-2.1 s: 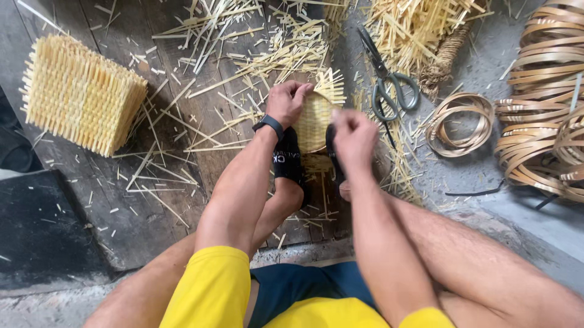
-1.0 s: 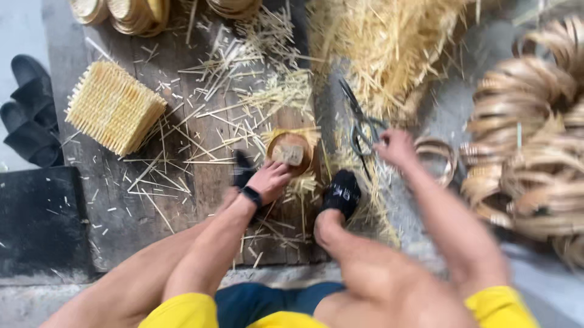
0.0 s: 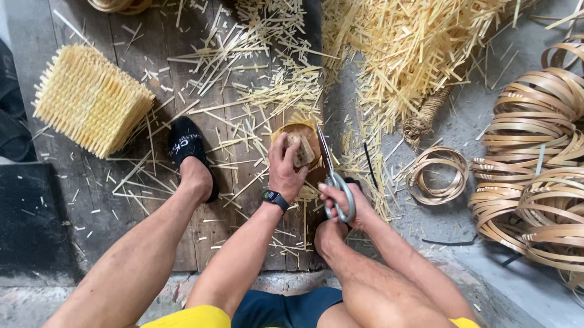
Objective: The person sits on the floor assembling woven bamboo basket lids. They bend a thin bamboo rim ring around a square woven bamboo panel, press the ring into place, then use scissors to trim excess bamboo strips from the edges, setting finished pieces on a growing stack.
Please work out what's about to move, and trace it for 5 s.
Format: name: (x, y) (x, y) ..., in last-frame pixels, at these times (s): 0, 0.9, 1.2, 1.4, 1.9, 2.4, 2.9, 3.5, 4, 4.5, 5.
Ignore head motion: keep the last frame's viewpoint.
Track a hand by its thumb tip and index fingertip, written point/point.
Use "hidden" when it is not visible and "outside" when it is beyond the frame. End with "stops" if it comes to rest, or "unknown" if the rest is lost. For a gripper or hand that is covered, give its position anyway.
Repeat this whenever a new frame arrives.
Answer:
large metal scissors: (332, 177) (349, 147) (356, 147) (349, 145) (344, 143) (350, 141) (352, 143) (355, 140) (350, 145) (352, 145) (372, 134)
left hand: (304, 169)/(298, 139) (317, 165)/(312, 137) (311, 163)/(307, 129) (305, 164)/(309, 131) (305, 166)/(310, 137) (313, 165)/(313, 142) (311, 165)/(307, 137) (307, 157)/(291, 126) (320, 158)/(306, 130) (319, 163)/(318, 135) (311, 170)/(323, 145)
right hand: (326, 185)/(329, 196) (356, 156)/(374, 152) (362, 152)/(379, 147) (364, 149)/(376, 151) (369, 146)/(372, 147) (371, 147)/(375, 145) (369, 145)/(378, 146) (364, 147)/(379, 145) (356, 153)/(374, 142) (361, 156)/(375, 140) (365, 137)/(382, 146)

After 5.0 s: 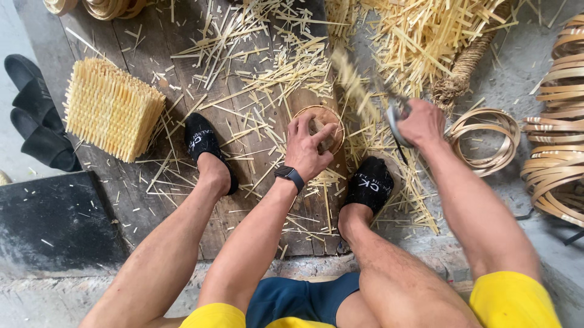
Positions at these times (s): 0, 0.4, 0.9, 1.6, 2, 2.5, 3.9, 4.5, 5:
large metal scissors: (393, 105) (417, 94) stops
round woven bamboo lid with rim: (317, 130) (320, 137) (323, 146) (321, 151) (314, 147) (310, 149) (241, 79) hidden hidden
round wooden mold with block handle: (318, 130) (321, 138) (322, 151) (322, 151) (313, 145) (310, 147) (357, 146) (319, 143) (303, 143)
left hand: (326, 154)/(334, 125) (313, 111)/(305, 105) (323, 116)/(320, 115) (311, 130)/(309, 126) (295, 153)/(302, 151) (293, 155)/(298, 154) (185, 53)/(208, 47) (303, 132)/(310, 137) (136, 124)/(116, 110)
right hand: (385, 110)/(405, 117) (368, 131)/(376, 119) (339, 138)/(341, 135) (339, 136)/(340, 133) (340, 154)/(337, 151) (334, 153)/(337, 151) (372, 145)/(356, 145) (344, 138)/(327, 136) (327, 152)/(324, 152)

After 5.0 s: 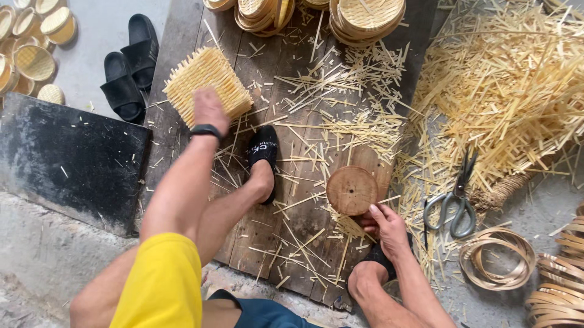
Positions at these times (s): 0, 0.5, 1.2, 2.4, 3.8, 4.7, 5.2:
square woven bamboo panel: (206, 86) (220, 88) (243, 102) (356, 192) stops
thin bamboo rim ring: hidden hidden hidden hidden (550, 258) (431, 240) (406, 274)
stack of square woven bamboo panels: (208, 90) (213, 90) (226, 98) stops
left hand: (228, 113)/(222, 95) (233, 118)/(230, 121) (244, 143)/(236, 108) (333, 183)/(327, 176) (421, 225)/(431, 220) (418, 203)/(428, 202) (408, 184)/(399, 230)
right hand: (372, 207)/(367, 206) (374, 207)/(369, 209) (379, 208)/(373, 208) (373, 197)/(381, 191) (549, 267)/(555, 267) (507, 258)/(532, 250) (409, 242)/(413, 238)

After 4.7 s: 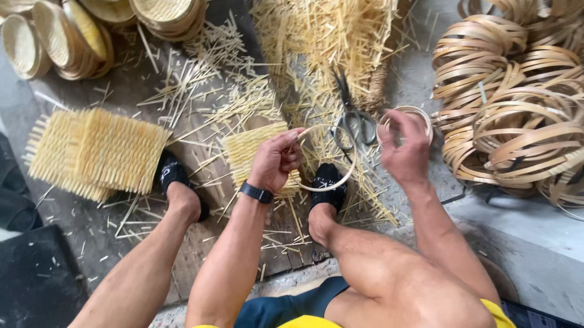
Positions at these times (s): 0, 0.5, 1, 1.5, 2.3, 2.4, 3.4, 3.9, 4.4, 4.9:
thin bamboo rim ring: (322, 158) (301, 195) (264, 141) (273, 167) (260, 159) (261, 160) (261, 163) (261, 162) (259, 164) (265, 157)
left hand: (294, 135)/(303, 130) (264, 125)/(281, 165) (221, 127)/(245, 141) (241, 134)/(234, 151) (234, 158)/(233, 157) (234, 161)/(234, 159) (238, 161)/(233, 157) (237, 154)/(234, 154) (248, 142)/(247, 135) (252, 129)/(253, 131)
right hand: (374, 134)/(383, 117) (284, 169)/(281, 164) (296, 130)/(287, 139) (285, 125)/(307, 148) (279, 148)/(281, 144) (281, 149)/(283, 144) (280, 148)/(281, 145) (279, 147)/(281, 143) (262, 179)/(264, 192) (267, 172)/(271, 184)

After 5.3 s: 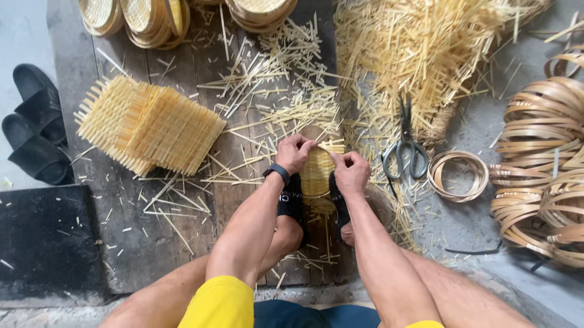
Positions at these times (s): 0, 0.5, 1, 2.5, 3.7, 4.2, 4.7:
large metal scissors: (405, 139) (405, 139) (405, 139) (373, 193) (376, 161) (372, 160) (369, 158)
round wooden mold with block handle: hidden hidden hidden (326, 161) (334, 162) stops
square woven bamboo panel: (316, 169) (312, 174) (316, 173) (329, 156) (334, 158) stops
left hand: (314, 140)/(310, 142) (301, 145)/(293, 143) (302, 155)/(294, 140) (330, 181)/(320, 143) (336, 175)/(321, 145) (331, 179)/(332, 149) (331, 179)/(340, 152)
right hand: (332, 151)/(339, 160) (305, 143)/(311, 144) (339, 127)/(342, 126) (361, 191)/(358, 198) (391, 166)/(397, 165) (385, 169)/(399, 162) (388, 165)/(395, 163)

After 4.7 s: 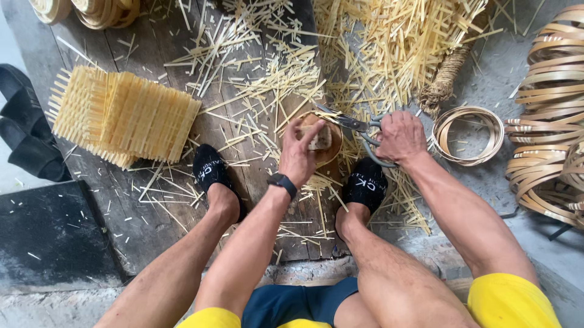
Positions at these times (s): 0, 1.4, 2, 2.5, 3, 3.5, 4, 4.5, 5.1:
large metal scissors: (360, 127) (356, 123) (359, 123) (359, 123) (365, 128) (362, 127) (362, 123) (364, 125) (390, 108)
left hand: (317, 154)/(322, 124) (324, 151)/(320, 120) (310, 155)/(317, 118) (310, 153)/(321, 119) (322, 151)/(319, 118) (310, 153)/(330, 125) (325, 155)/(335, 138) (319, 159)/(333, 148) (315, 118)/(312, 112)
right hand: (382, 132)/(390, 129) (372, 132)/(388, 123) (380, 126)/(388, 124) (377, 129)/(386, 124) (367, 142)/(388, 131) (371, 140)/(392, 129) (377, 132)/(392, 120) (379, 135)/(396, 127) (350, 132)/(355, 122)

